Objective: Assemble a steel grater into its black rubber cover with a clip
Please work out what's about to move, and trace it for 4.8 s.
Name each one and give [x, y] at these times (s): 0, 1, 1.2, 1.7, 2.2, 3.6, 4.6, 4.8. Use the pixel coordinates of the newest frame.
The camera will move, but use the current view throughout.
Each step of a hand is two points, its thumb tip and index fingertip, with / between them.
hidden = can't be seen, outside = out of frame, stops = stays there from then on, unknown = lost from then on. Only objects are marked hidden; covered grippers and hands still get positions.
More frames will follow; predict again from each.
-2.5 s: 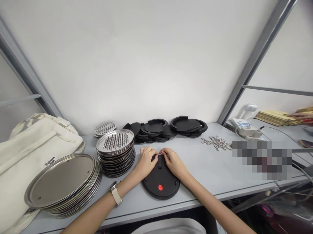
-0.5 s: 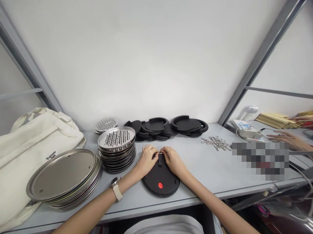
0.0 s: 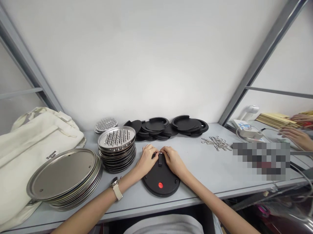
left hand: [157, 153]/[160, 155] [154, 153]/[158, 153] [157, 152]/[158, 154] [157, 151]/[157, 154] [158, 151]/[159, 152] [166, 164]/[162, 155] [165, 167]/[162, 154] [165, 167]/[161, 154]

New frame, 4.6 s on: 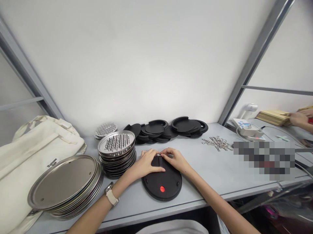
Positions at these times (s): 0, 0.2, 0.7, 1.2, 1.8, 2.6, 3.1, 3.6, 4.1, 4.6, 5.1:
left hand: [166, 170]/[162, 157] [165, 171]/[161, 157] [162, 158]/[160, 156] [158, 153]/[160, 155] [158, 153]/[160, 154] [158, 155]/[160, 157] [166, 167]/[159, 159] [164, 167]/[161, 160] [165, 167]/[163, 159] [163, 168]/[163, 157] [161, 172]/[162, 161]

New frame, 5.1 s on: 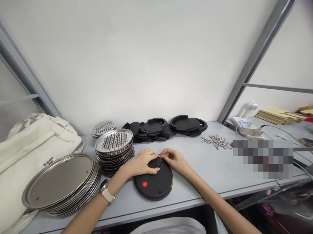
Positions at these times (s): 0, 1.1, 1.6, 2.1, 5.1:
black round rubber cover with red sticker and grater inside: [154, 177] [147, 182] stops
small metal wire clip: [159, 155] [160, 164] [160, 165] [163, 165] [161, 165]
right hand: [162, 155]/[160, 156] [164, 166]/[158, 164] [164, 166]/[158, 164] [166, 166]/[161, 165] [167, 170]/[161, 167]

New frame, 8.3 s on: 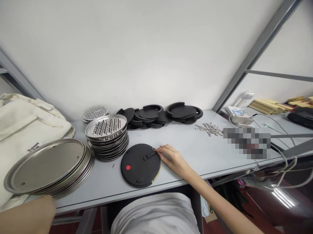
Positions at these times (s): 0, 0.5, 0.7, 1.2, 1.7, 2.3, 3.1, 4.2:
black round rubber cover with red sticker and grater inside: [141, 165] [141, 165] [141, 165] [142, 165] [144, 158] [142, 162] [143, 165] [142, 166]
right hand: [160, 155]/[155, 152] [160, 154]/[155, 152] [160, 154]/[155, 152] [161, 152]/[155, 148] [161, 146]/[155, 144] [160, 145]/[161, 150] [158, 148]/[164, 154] [159, 150]/[164, 155]

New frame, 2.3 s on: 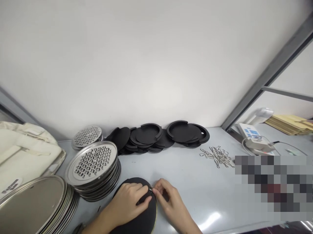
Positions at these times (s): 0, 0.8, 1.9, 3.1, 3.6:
black round rubber cover with red sticker and grater inside: [134, 209] [134, 214] [133, 215] stops
small metal wire clip: [151, 189] [151, 192] [150, 194] stops
left hand: [147, 197]/[145, 199] [149, 199]/[146, 199] [148, 202]/[145, 201] stops
right hand: [156, 189]/[156, 196] [154, 192]/[160, 202] [154, 195]/[160, 205] [153, 197]/[159, 203] [151, 194]/[158, 203]

